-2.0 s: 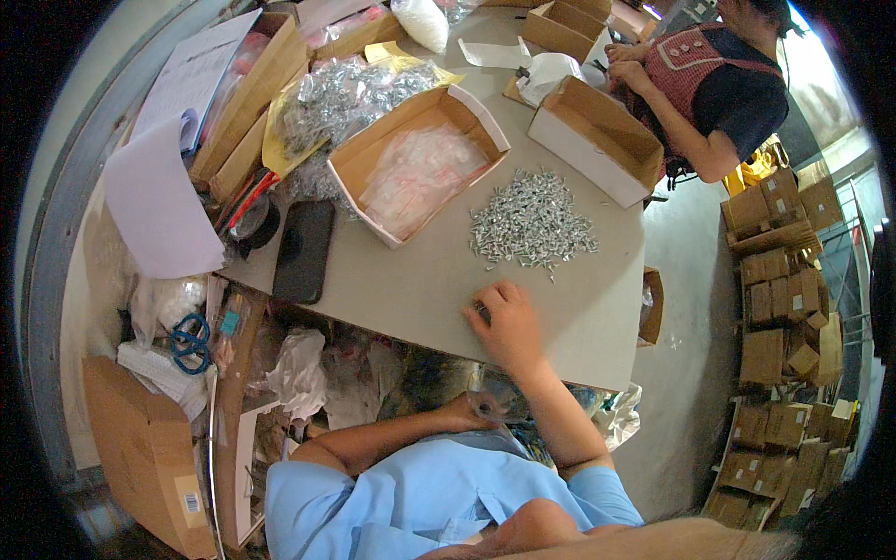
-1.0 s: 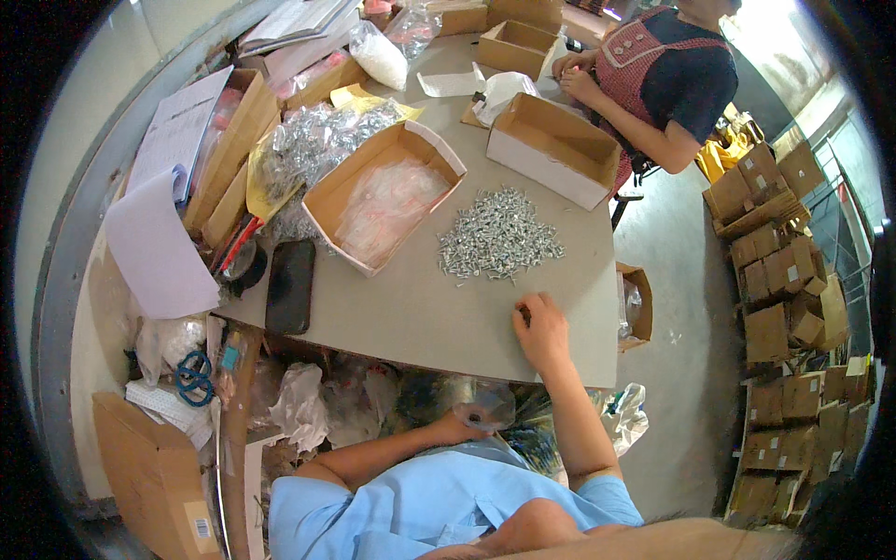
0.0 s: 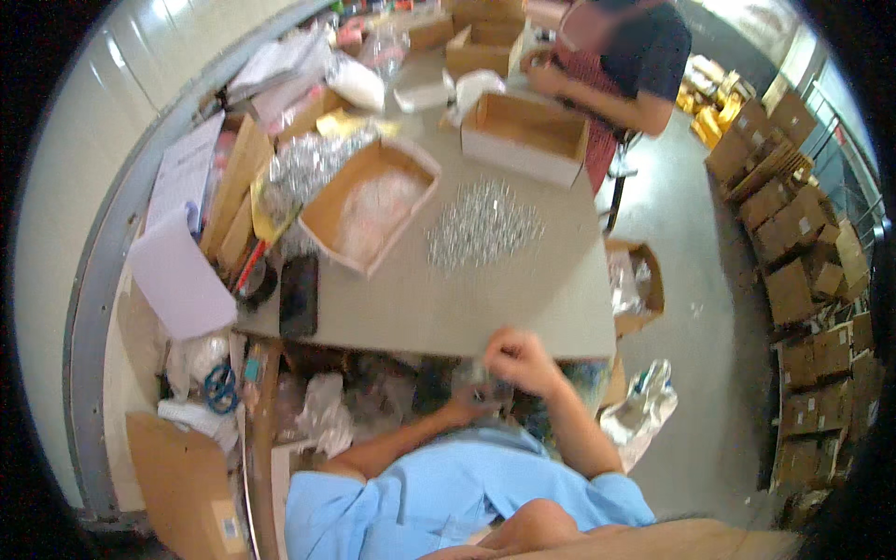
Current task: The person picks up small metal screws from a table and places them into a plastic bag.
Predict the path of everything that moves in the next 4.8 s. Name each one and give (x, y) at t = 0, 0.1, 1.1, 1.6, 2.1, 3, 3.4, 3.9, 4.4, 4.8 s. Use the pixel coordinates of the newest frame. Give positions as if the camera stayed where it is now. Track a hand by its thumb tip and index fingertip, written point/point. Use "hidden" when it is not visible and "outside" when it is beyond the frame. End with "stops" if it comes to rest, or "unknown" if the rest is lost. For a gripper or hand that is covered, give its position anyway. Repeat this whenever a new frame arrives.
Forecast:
small clear zip bag: hidden hidden (484, 415) (520, 405) (482, 375) hidden hidden hidden hidden hidden
small clear zip bag: hidden hidden hidden hidden hidden hidden (363, 216) (402, 324) (429, 366) (424, 389)
left hand: (500, 408)/(492, 402) (497, 408)/(487, 404) (485, 409)/(486, 401) (517, 400)/(514, 396) (479, 370)/(477, 363) (381, 240)/(377, 220) (372, 237)/(370, 226) (408, 342)/(398, 327) (415, 346)/(419, 341) (430, 372)/(429, 372)
right hand: (489, 361)/(491, 362) (497, 348)/(500, 351) (500, 417)/(502, 410) (528, 407)/(534, 400) (493, 374)/(494, 367) (490, 254)/(502, 224) (474, 325)/(487, 279) (473, 345)/(477, 298) (498, 340)/(506, 297) (503, 325)/(497, 304)

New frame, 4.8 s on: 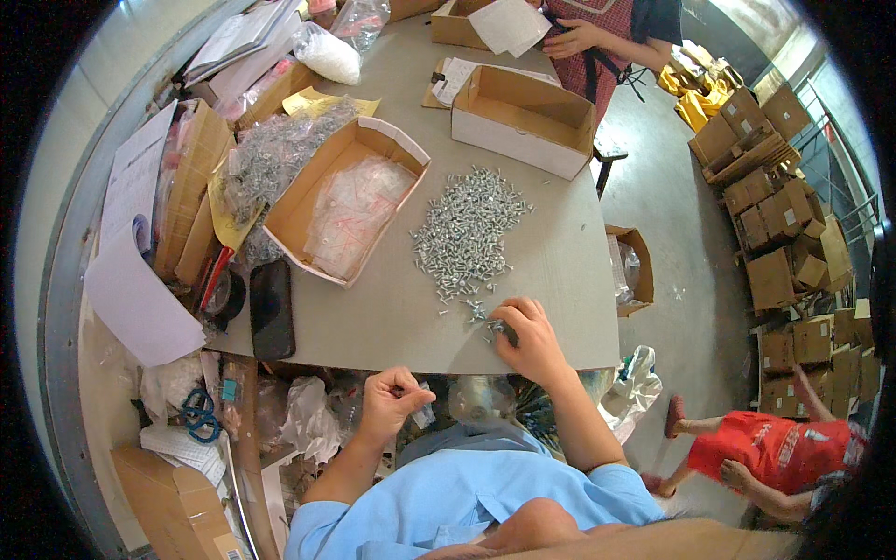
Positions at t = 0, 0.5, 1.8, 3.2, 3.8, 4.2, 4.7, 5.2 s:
handful of small metal screws: (496, 328) (495, 332) (488, 378) hidden hidden hidden hidden hidden
left hand: (427, 393)/(426, 392) (447, 430)/(445, 417) (495, 423)/(488, 419) (500, 425)/(492, 421) (498, 424)/(491, 419) (500, 425)/(493, 420) (494, 420)/(490, 412) (489, 412)/(484, 405)
right hand: (503, 337)/(497, 315) (499, 331)/(499, 319) (482, 371)/(484, 362) (487, 299)/(483, 287) (484, 325)/(484, 317) (477, 308)/(478, 300) (468, 363)/(468, 354) (486, 374)/(487, 368)

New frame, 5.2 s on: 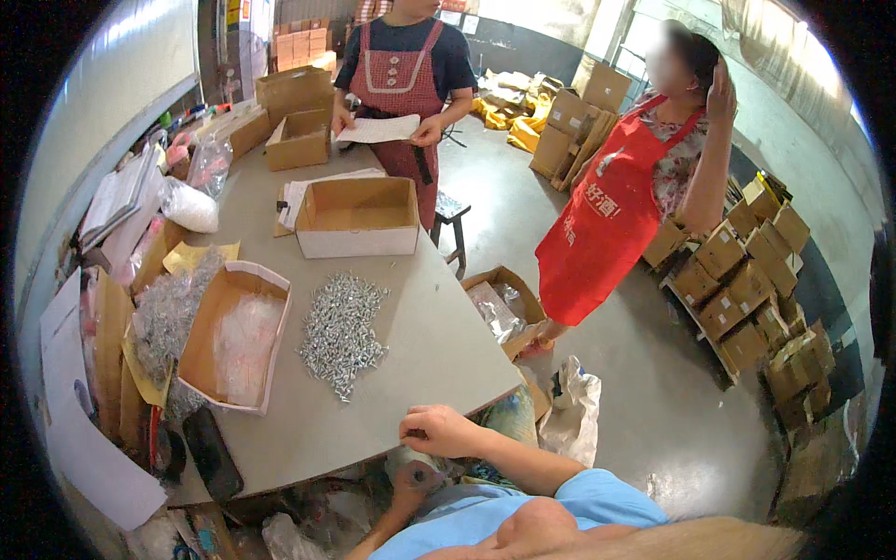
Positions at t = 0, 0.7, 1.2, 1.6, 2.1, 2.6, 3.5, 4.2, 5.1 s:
left hand: (441, 478)/(433, 475) (413, 520)/(405, 494) (401, 477)/(395, 471) (371, 457)/(367, 456) (240, 370)/(232, 364) (216, 345)/(217, 340) (360, 490)/(362, 482) (411, 502)/(408, 500) (452, 481)/(445, 474)
right hand: (408, 444)/(407, 438) (402, 511)/(389, 507) (417, 477)/(413, 469) (426, 463)/(425, 456) (433, 415)/(437, 410) (426, 404)/(422, 392) (413, 421)/(404, 371) (412, 404)/(399, 386) (398, 404)/(400, 393)

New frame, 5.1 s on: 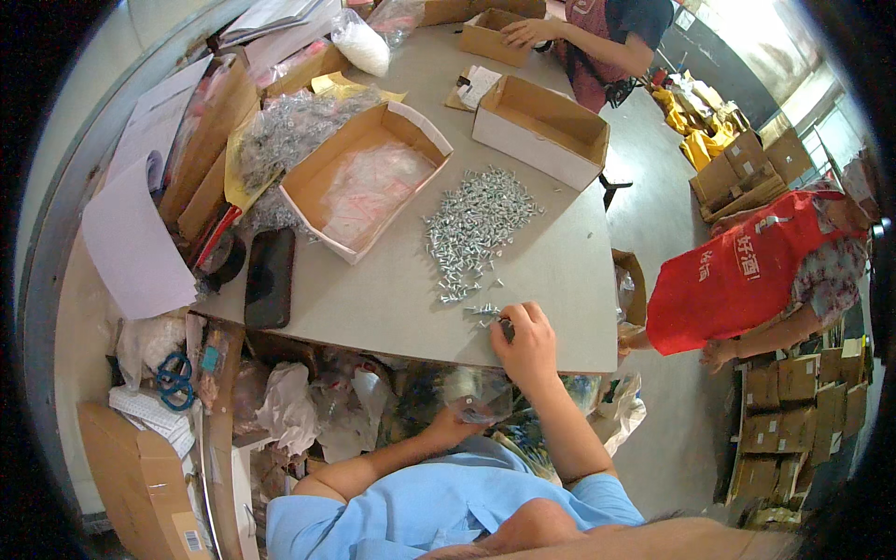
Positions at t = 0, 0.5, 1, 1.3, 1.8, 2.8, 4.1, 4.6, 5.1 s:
handful of small metal screws: (501, 326) (511, 346) hidden hidden hidden hidden hidden hidden hidden
left hand: (488, 425)/(485, 415) (488, 429)/(485, 417) (490, 427)/(486, 416) (492, 427)/(486, 416) (493, 428)/(488, 415) (492, 427)/(486, 416) (448, 412)/(449, 394) (449, 380)/(445, 376) (349, 199)/(351, 189)
right hand: (498, 325)/(507, 315) (498, 345)/(498, 336) (497, 361)/(496, 352) (488, 302)/(487, 293) (485, 313)/(490, 307) (481, 326)/(480, 316) (461, 418)/(463, 408) (473, 398)/(477, 393) (505, 356)/(511, 353)

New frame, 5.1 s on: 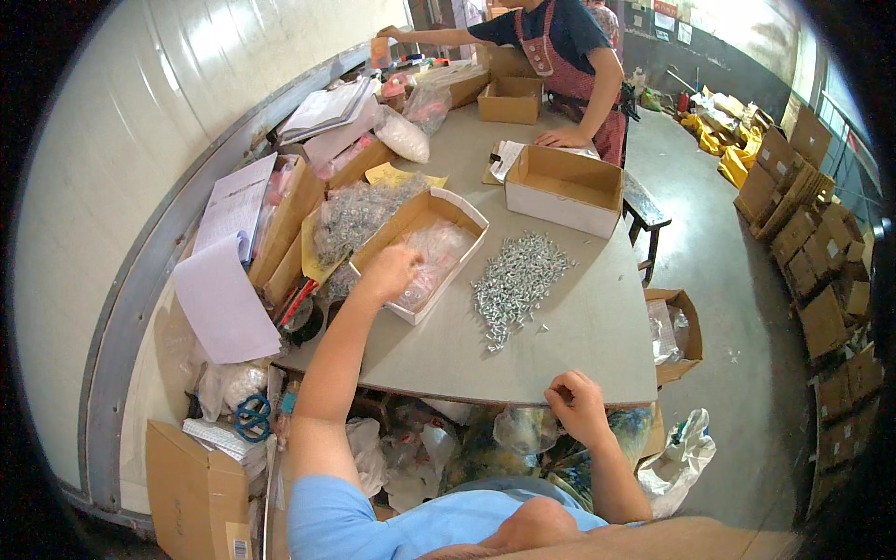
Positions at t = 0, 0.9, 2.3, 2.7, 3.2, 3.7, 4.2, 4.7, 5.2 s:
handful of small metal screws: hidden hidden (552, 362) (566, 375) (566, 406) hidden hidden hidden hidden
left hand: (414, 270)/(415, 261) (428, 361)/(434, 348) (545, 465)/(541, 451) (547, 463)/(540, 452) (548, 462)/(541, 451) (549, 462)/(543, 454) (547, 463)/(545, 449) stops
right hand: (553, 394)/(559, 391) (506, 382)/(512, 334) (552, 368)/(554, 354) (561, 375)/(564, 362) (551, 405)/(553, 397) (541, 388)/(544, 378) (546, 349)/(545, 340) (549, 402)/(549, 395) (529, 360)/(527, 349)

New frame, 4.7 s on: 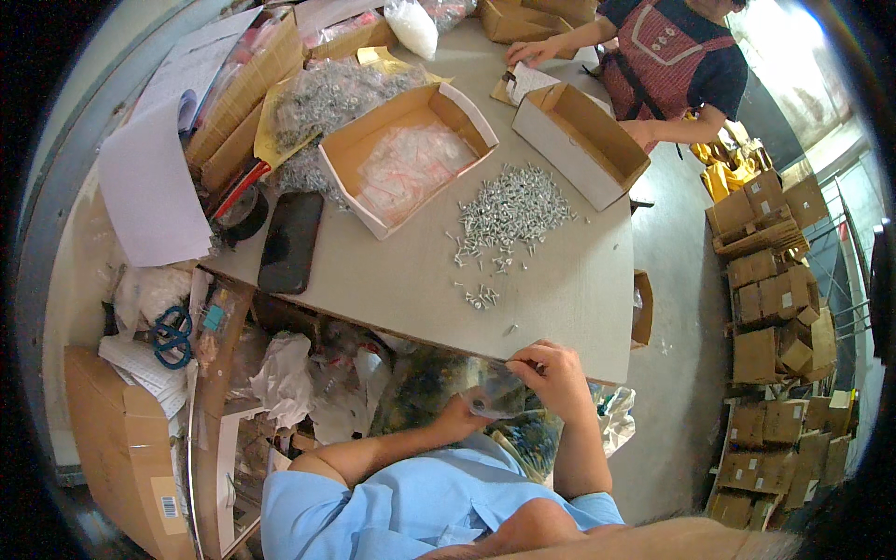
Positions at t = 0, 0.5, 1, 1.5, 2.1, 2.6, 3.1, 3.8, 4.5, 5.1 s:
clear plastic funnel: (493, 392) (498, 390) (498, 392) (497, 392) (491, 395) (491, 388) (514, 395) stops
small clear zip bag: hidden hidden hidden hidden hidden hidden (463, 403) (436, 272) hidden hidden
left hand: (494, 418)/(491, 403) (499, 418)/(495, 402) (496, 418)/(490, 408) (500, 416)/(498, 400) (496, 417)/(488, 409) (465, 417)/(460, 404) (463, 411)/(464, 392) (418, 253)/(414, 254) (395, 169)/(393, 160) (427, 311)/(409, 310)
right hand: (521, 361)/(521, 353) (507, 309)/(508, 296) (514, 337)/(520, 329) (504, 331)/(507, 314) (510, 370)/(510, 361) (503, 383)/(500, 372) (475, 420)/(481, 411) (518, 384)/(524, 381) (530, 365)/(537, 363) (517, 346)/(520, 336)

